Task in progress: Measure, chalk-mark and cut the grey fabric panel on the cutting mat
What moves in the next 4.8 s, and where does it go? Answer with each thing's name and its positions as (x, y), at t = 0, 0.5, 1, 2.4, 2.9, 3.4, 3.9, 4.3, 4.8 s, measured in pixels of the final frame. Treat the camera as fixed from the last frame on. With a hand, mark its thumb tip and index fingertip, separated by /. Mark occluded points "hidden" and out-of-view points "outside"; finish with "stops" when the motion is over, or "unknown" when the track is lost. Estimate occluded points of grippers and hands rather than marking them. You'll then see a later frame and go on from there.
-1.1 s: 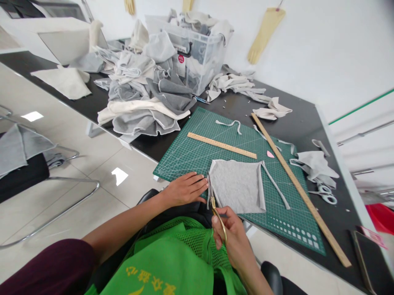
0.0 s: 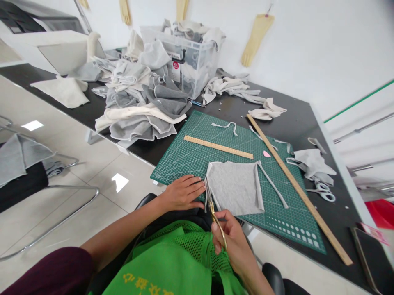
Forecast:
gold-handled scissors: (213, 210) (238, 234) (264, 214) (217, 215) (211, 202) stops
left hand: (203, 209)/(206, 189) (218, 197)/(218, 174) (202, 205)/(212, 179) (197, 200)/(204, 181) (192, 196)/(204, 181) stops
right hand: (214, 221)/(214, 221) (260, 245)/(243, 241) (280, 217)/(266, 218) (220, 227)/(219, 229) (210, 210)/(213, 213) (210, 207)/(212, 211) (210, 208)/(212, 211) (210, 209)/(212, 212) (209, 212)/(210, 213)

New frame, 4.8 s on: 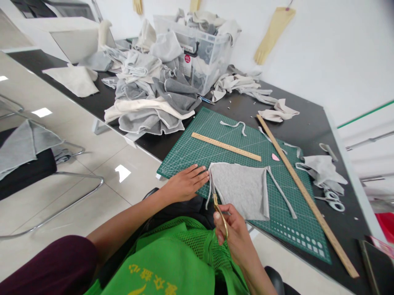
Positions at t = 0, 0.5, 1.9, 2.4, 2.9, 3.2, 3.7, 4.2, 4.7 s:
gold-handled scissors: (217, 203) (217, 206) (223, 214) (222, 215) (222, 213) (219, 207) (217, 204) stops
left hand: (198, 193)/(210, 180) (200, 196)/(210, 182) (206, 202)/(208, 180) (205, 203)/(208, 181) stops
right hand: (216, 212)/(217, 213) (216, 216)/(215, 216) (224, 226)/(223, 225) (224, 226)/(223, 225) (224, 222)/(223, 223) (220, 216)/(220, 218) (218, 210)/(218, 212) (217, 211)/(218, 213) (215, 212)/(216, 213)

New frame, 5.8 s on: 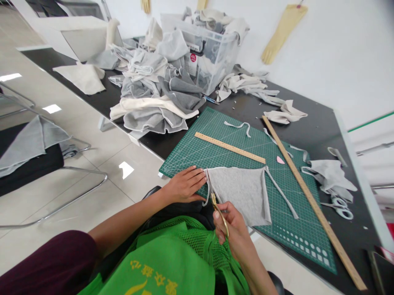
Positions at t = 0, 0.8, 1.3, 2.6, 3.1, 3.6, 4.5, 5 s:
gold-handled scissors: (215, 202) (215, 206) (214, 201) (213, 198) (231, 222) (260, 233) (262, 205) (265, 206)
grey fabric panel with thin ties: (241, 194) (240, 194) (240, 194) (241, 194) (242, 194) (249, 196) (250, 191) (250, 192)
left hand: (204, 202)/(207, 181) (204, 202)/(208, 181) (204, 202)/(207, 181) (204, 202)/(208, 182) (206, 209)/(210, 180) (223, 188)/(217, 174) (245, 173)/(250, 167) (245, 170)/(250, 170)
right hand: (215, 209)/(217, 212) (213, 215)/(215, 215) (213, 208)/(216, 210) (210, 206)/(213, 206) (243, 235)/(236, 233) (271, 242)/(262, 248) (276, 210)/(263, 213) (286, 212)/(266, 212)

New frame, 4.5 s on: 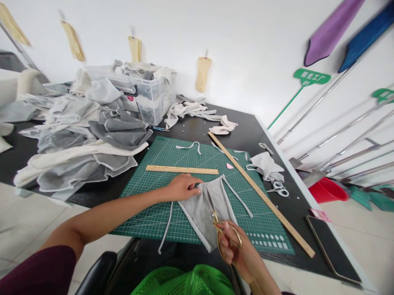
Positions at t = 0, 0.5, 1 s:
gold-handled scissors: (217, 221) (219, 222) (226, 237)
right hand: (226, 222)/(221, 229) (233, 220)/(222, 226) (235, 238)/(228, 241)

